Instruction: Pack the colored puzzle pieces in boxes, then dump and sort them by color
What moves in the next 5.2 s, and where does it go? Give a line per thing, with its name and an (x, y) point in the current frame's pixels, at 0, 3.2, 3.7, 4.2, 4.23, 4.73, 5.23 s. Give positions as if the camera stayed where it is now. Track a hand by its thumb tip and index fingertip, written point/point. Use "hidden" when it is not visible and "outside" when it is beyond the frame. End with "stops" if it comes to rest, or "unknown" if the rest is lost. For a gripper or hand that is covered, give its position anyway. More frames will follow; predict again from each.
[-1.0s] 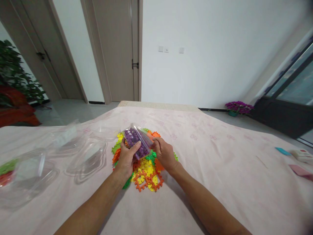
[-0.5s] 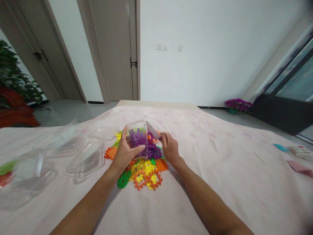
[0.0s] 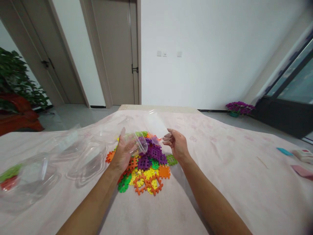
clear hinged plastic box: (143, 138) hidden outside stops
clear plastic box with white label: (89, 162) (89, 162) (87, 163) (81, 166) (79, 167) (71, 170) (71, 171)
clear plastic box with red-green label: (28, 180) (28, 180) (28, 180) (21, 184) (20, 184) (9, 187) (10, 188)
right hand: (171, 131)/(168, 131) (165, 142)/(163, 141) stops

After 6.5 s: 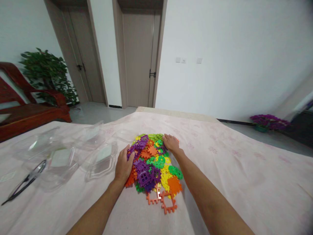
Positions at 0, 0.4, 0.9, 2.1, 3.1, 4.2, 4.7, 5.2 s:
pile of multicolored puzzle pieces: (154, 168) (151, 171) (151, 174) (150, 178) (142, 167) (145, 168) (145, 171) (142, 171)
left hand: (133, 152)/(130, 145) (133, 152)/(133, 147) (129, 153)/(129, 146) (144, 173)/(141, 155) (137, 162)/(135, 149) (140, 159)/(134, 146) (134, 167)/(134, 155) (135, 171)/(134, 155)
right hand: (162, 137)/(160, 135) (149, 145)/(151, 143) (150, 159)/(150, 145) (153, 173)/(154, 147) (145, 149)/(145, 139) (144, 145)/(143, 149) (169, 190)/(158, 156) (150, 177)/(148, 157)

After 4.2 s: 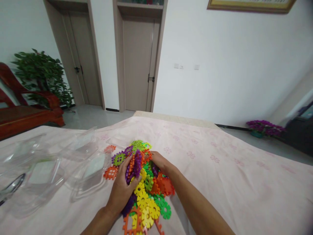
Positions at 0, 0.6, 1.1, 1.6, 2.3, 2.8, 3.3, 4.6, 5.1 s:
pile of multicolored puzzle pieces: (142, 182) (142, 186) (138, 187) (132, 189) (137, 181) (139, 185) (143, 192) (148, 188) (145, 188)
left hand: (137, 173)/(131, 156) (130, 183)/(130, 167) (130, 187)/(130, 167) (128, 183)/(120, 161) (134, 202)/(137, 179) (138, 158)/(133, 148) (153, 161)/(155, 158) (161, 151)/(160, 152) (132, 155)/(129, 148)
right hand: (141, 156)/(140, 160) (170, 212)/(157, 167) (148, 195)/(146, 169) unknown

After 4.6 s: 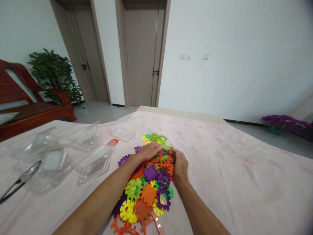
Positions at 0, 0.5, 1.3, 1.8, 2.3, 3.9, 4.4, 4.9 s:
pile of multicolored puzzle pieces: (147, 180) (144, 180) (146, 182) (150, 178) (157, 170) (160, 166) stops
left hand: (160, 146)/(160, 146) (133, 149)/(130, 142) (145, 168)/(144, 149) (139, 213)/(139, 169) (161, 156)/(162, 143) (155, 157)/(150, 144) (160, 156)/(161, 149) (147, 158)/(143, 147)
right hand: (177, 152)/(171, 151) (179, 152)/(172, 151) (178, 152)/(173, 151) (173, 152)/(168, 150) (183, 150)/(175, 144) (182, 150)/(179, 146) (174, 152)/(175, 146) unknown

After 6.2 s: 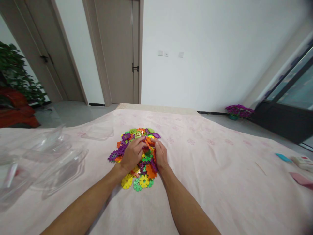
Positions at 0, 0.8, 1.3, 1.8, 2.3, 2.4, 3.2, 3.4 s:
pile of multicolored puzzle pieces: (140, 158) (138, 161) (134, 171) (136, 169) (135, 173) (135, 171) (131, 168) (132, 164)
left hand: (141, 148)/(147, 147) (140, 138)/(139, 138) (125, 161)/(124, 150) (123, 164)/(121, 151) (127, 157)/(128, 143) (125, 156)/(128, 144) (129, 181)/(122, 156) (132, 164)/(124, 144)
right hand: (157, 142)/(151, 141) (153, 143)/(151, 139) (145, 144)/(142, 140) (146, 134)/(145, 132) (130, 144)/(129, 139) (129, 144)/(128, 138) (140, 184)/(142, 157) (138, 166)/(142, 158)

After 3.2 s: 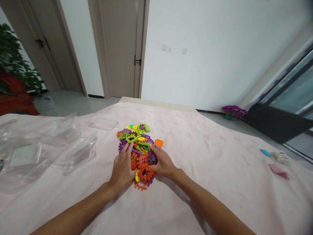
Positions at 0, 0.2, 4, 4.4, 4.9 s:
left hand: (137, 164)/(132, 143) (140, 150)/(134, 133) unknown
right hand: (146, 166)/(148, 145) (146, 152)/(148, 146) (151, 132)/(150, 127) (141, 141)/(138, 131) (156, 144)/(151, 139)

